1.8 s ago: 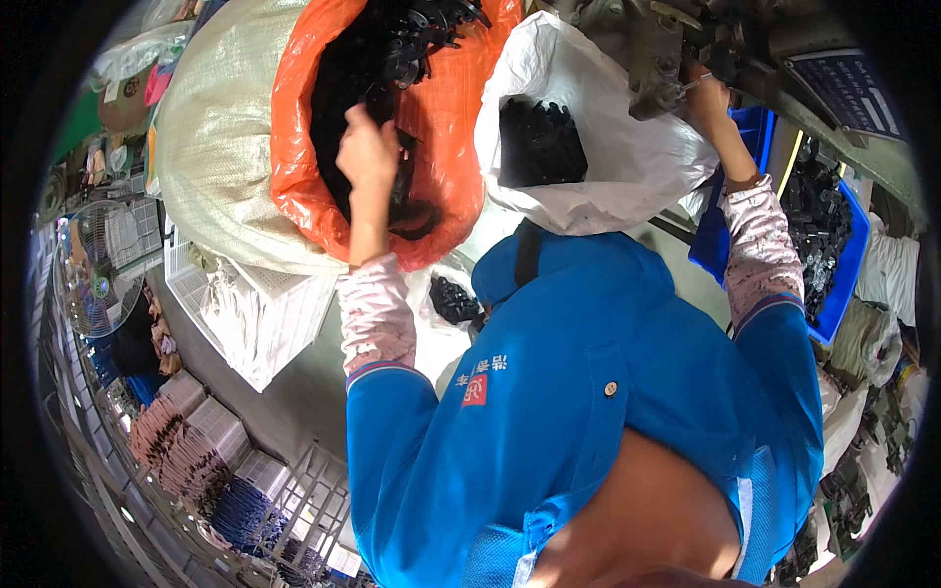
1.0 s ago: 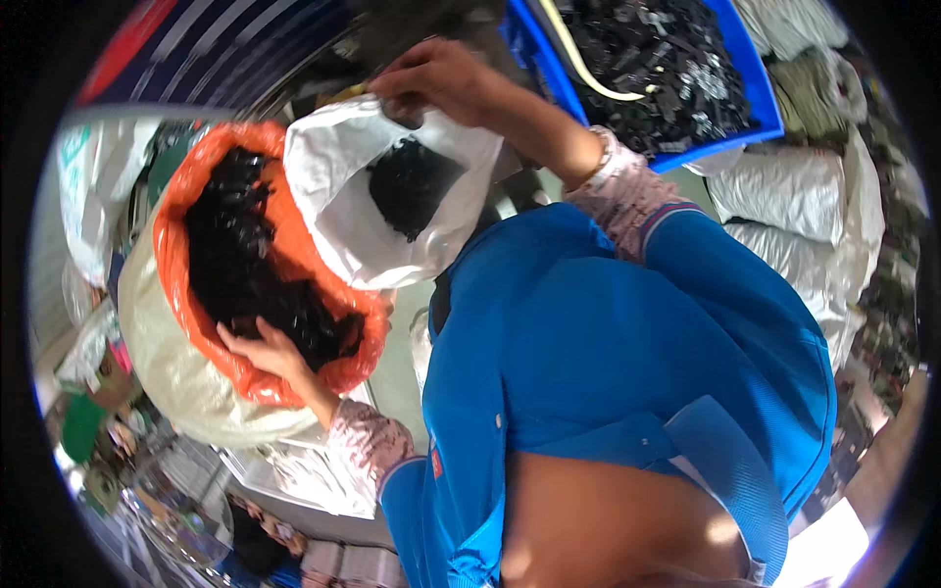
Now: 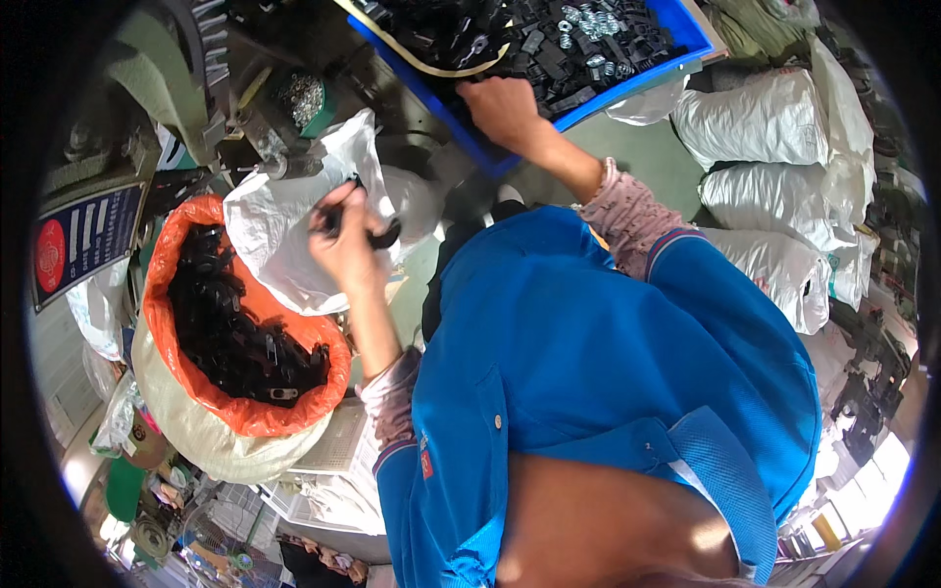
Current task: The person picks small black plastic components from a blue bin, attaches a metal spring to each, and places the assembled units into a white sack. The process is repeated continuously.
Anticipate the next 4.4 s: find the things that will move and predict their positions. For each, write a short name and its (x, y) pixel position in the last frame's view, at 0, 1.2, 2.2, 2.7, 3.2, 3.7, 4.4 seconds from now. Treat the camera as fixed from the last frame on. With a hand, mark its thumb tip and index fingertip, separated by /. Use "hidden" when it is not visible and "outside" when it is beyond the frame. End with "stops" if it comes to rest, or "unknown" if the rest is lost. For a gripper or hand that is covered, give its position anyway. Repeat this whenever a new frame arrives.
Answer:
curved black plastic lever: (350, 225) (479, 118) (420, 177) (387, 205) (346, 234) (338, 222) (404, 234)
small black plastic block: hidden hidden (431, 154) (396, 174) (372, 193) (374, 175) (382, 144)
left hand: (353, 197)/(341, 192) (511, 126)/(502, 98) (449, 161)/(427, 140) (408, 180)/(379, 167) (365, 195)/(347, 201) (361, 194)/(363, 196) (377, 209)/(380, 187)
right hand: (477, 98)/(470, 96) (610, 65)/(613, 61) (449, 131)/(454, 125) (391, 158)/(396, 149) (384, 180)/(377, 177) (393, 166)/(374, 159) (391, 117)/(377, 119)

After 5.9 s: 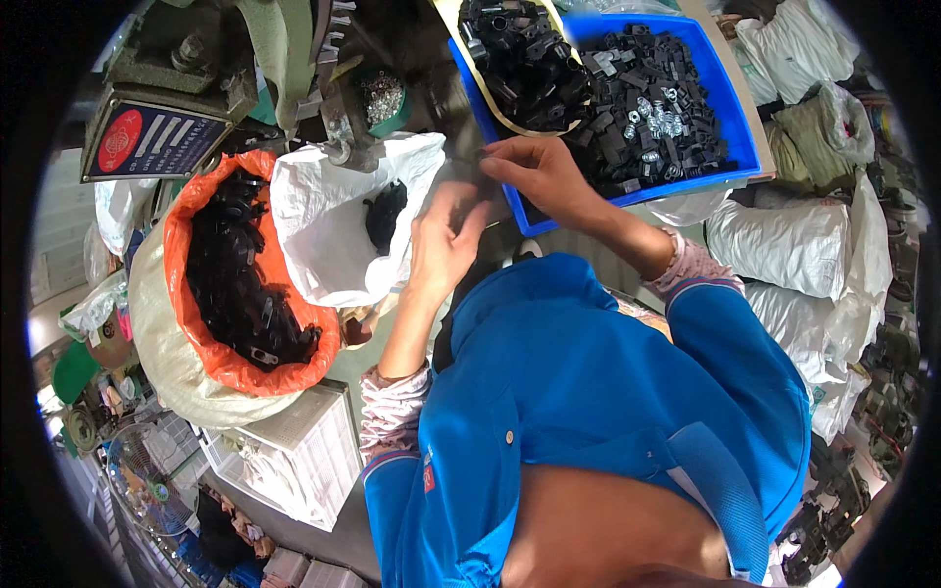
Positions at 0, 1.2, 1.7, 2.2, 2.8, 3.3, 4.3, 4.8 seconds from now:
curved black plastic lever: (462, 209) (363, 198) (339, 194) (313, 164) (333, 151) (320, 164) (364, 233) (316, 219)
small black plastic block: (482, 166) (385, 163) (366, 161) (335, 139) (356, 132) (350, 131) hidden hidden
left hand: (482, 207)/(464, 201) (375, 212)/(354, 224) (349, 206)/(331, 213) (319, 175)/(302, 176) (334, 169)/(322, 160) (316, 182)/(310, 165) (364, 248)/(361, 254) (329, 226)/(290, 216)
right hand: (491, 161)/(491, 155) (401, 164)/(390, 146) (375, 164)/(356, 152) (352, 144)/(337, 130) (361, 139)/(353, 125) (357, 137)/(353, 123) (336, 194)/(374, 192) (384, 91)/(384, 82)

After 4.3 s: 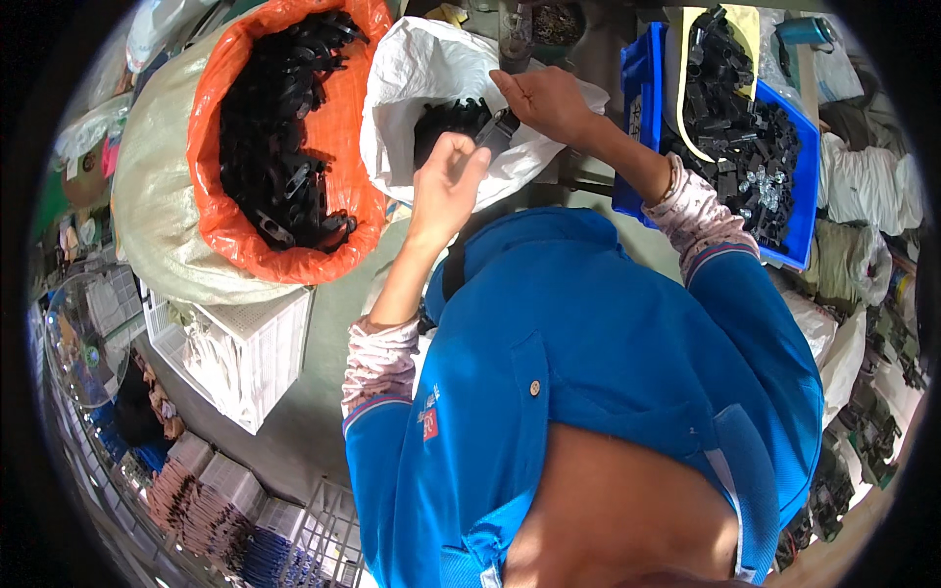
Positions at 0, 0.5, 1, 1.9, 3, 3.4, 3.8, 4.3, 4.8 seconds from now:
curved black plastic lever: (490, 140) (436, 98) hidden hidden hidden hidden hidden hidden hidden
curved black plastic lever: hidden hidden hidden (284, 146) (526, 184) (680, 194) (686, 197) (697, 206) (664, 200)
small black plastic block: hidden hidden hidden hidden hidden hidden (701, 214) (730, 213) (703, 185)
left hand: (483, 155)/(473, 159) (449, 113)/(405, 80) (310, 187)/(299, 170) (247, 134)/(252, 119) (557, 166)/(556, 157) (686, 214)/(686, 201) (690, 223)/(692, 204) (719, 213)/(722, 193) (691, 179)/(692, 165)
right hand: (489, 85)/(517, 106) (552, 17)/(553, 10) (564, 30)/(562, 15) (555, 27)/(555, 25) (531, 85)/(534, 85) (706, 223)/(713, 219) (709, 228)/(709, 222) (747, 232)/(751, 234) (731, 209)/(731, 195)

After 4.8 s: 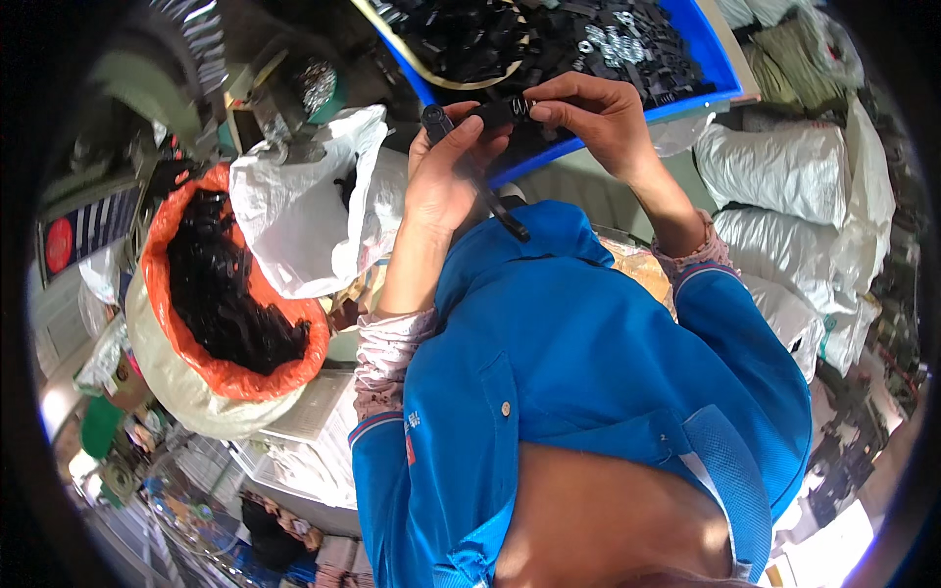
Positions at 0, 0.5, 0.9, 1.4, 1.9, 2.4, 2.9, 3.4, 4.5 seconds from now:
curved black plastic lever: (465, 165) (354, 207) (354, 232) (334, 218) (340, 217) (390, 236) (399, 225) (404, 220) (399, 182)
small black plastic block: (497, 113) (383, 179) (353, 180) (369, 176) (367, 167) (379, 168) (394, 165) (397, 165) (410, 153)
left hand: (471, 124)/(473, 106) (365, 182)/(371, 163) (352, 200)/(351, 192) (354, 200)/(348, 197) (347, 196)/(349, 182) (393, 220)/(385, 191) (409, 211)/(401, 182) (411, 200)/(404, 174) (414, 168)/(396, 169)
right hand: (539, 113)/(527, 99) (406, 195)/(368, 152) (373, 210)/(333, 165) (381, 166)/(373, 161) (380, 155)/(368, 150) (385, 149)/(379, 142) (391, 148)/(388, 144) (395, 152)/(391, 147) (418, 135)/(420, 139)

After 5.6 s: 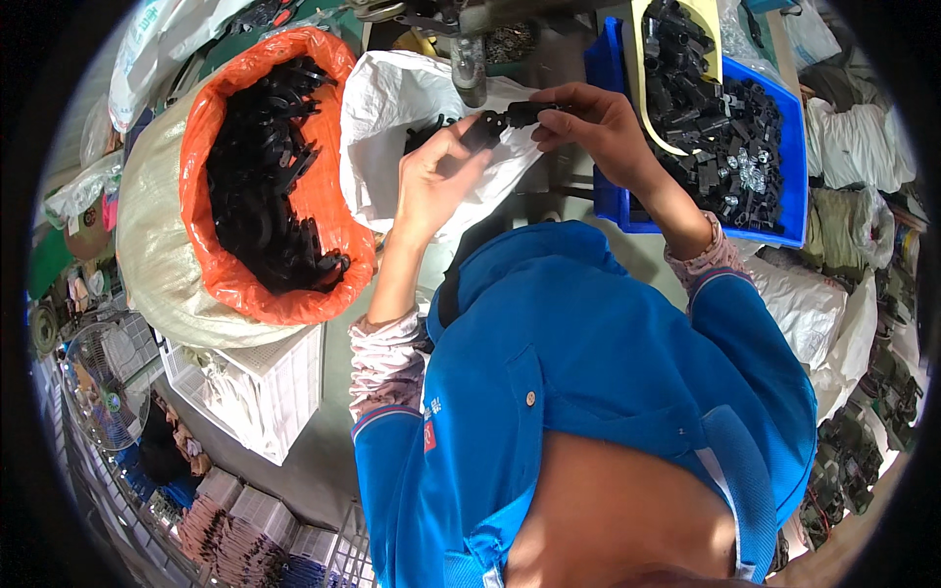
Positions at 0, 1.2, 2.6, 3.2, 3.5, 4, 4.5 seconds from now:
curved black plastic lever: (476, 135) (450, 75) hidden hidden hidden hidden hidden
small black plastic block: (528, 113) (491, 69) hidden hidden hidden hidden hidden
curved black plastic lever: hidden hidden (315, 170) (254, 169) (427, 186) (604, 183) (648, 193)
left hand: (486, 157)/(460, 164) (451, 91)/(429, 81) (318, 179)/(310, 162) (239, 165)/(238, 150) (398, 151)/(406, 141) (626, 200)/(623, 183) (667, 209)/(656, 187)
right hand: (548, 117)/(532, 99) (497, 76)/(494, 62) (525, 42)/(520, 21) (467, 54)/(466, 54) (468, 103)/(469, 97) (662, 210)/(662, 196) (669, 232)/(681, 221)

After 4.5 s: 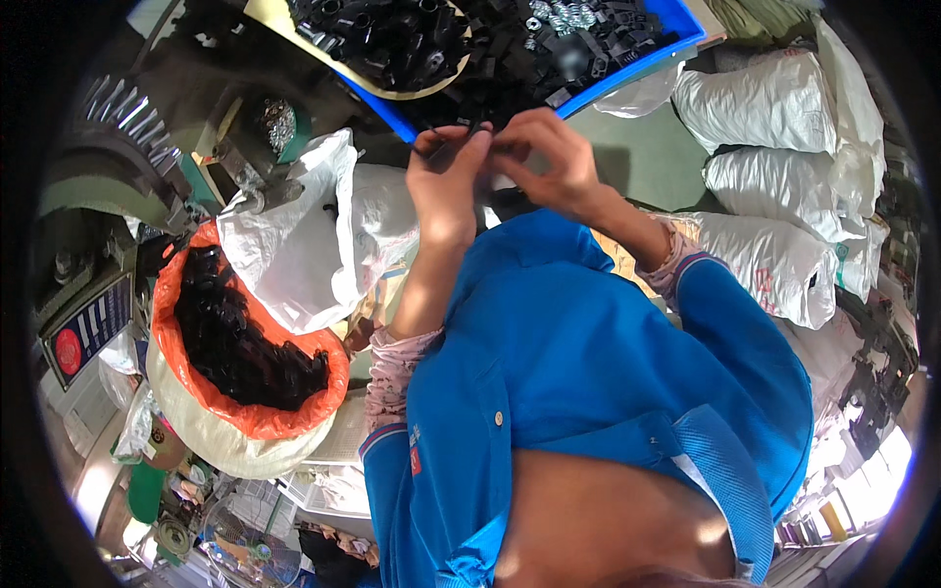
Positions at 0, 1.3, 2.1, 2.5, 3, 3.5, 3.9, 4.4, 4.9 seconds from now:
curved black plastic lever: (448, 147) (510, 109) (492, 123) (374, 172) (333, 231) (315, 244) (312, 236) (355, 245) (372, 234)
small black plastic block: (497, 144) (530, 94) (500, 90) (388, 150) (339, 204) (340, 184) (341, 183) (343, 156) (354, 183)
metal coil spring: hidden (549, 80) (523, 78) (398, 131) hidden hidden hidden hidden hidden
left hand: (480, 143)/(454, 133) (529, 70)/(515, 74) (514, 82)/(495, 78) (419, 152)/(390, 133) (358, 196)/(324, 188) (329, 212)/(326, 214) (332, 205)/(334, 205) (350, 228)/(341, 202) (372, 216)/(364, 188)
right hand: (501, 161)/(501, 141) (569, 84)/(564, 77) (534, 77)/(522, 62) (415, 117)/(407, 114) (341, 177)/(328, 171) (354, 168)/(346, 165) (355, 173)/(341, 165) (343, 136)/(327, 135) (352, 171)/(345, 162)

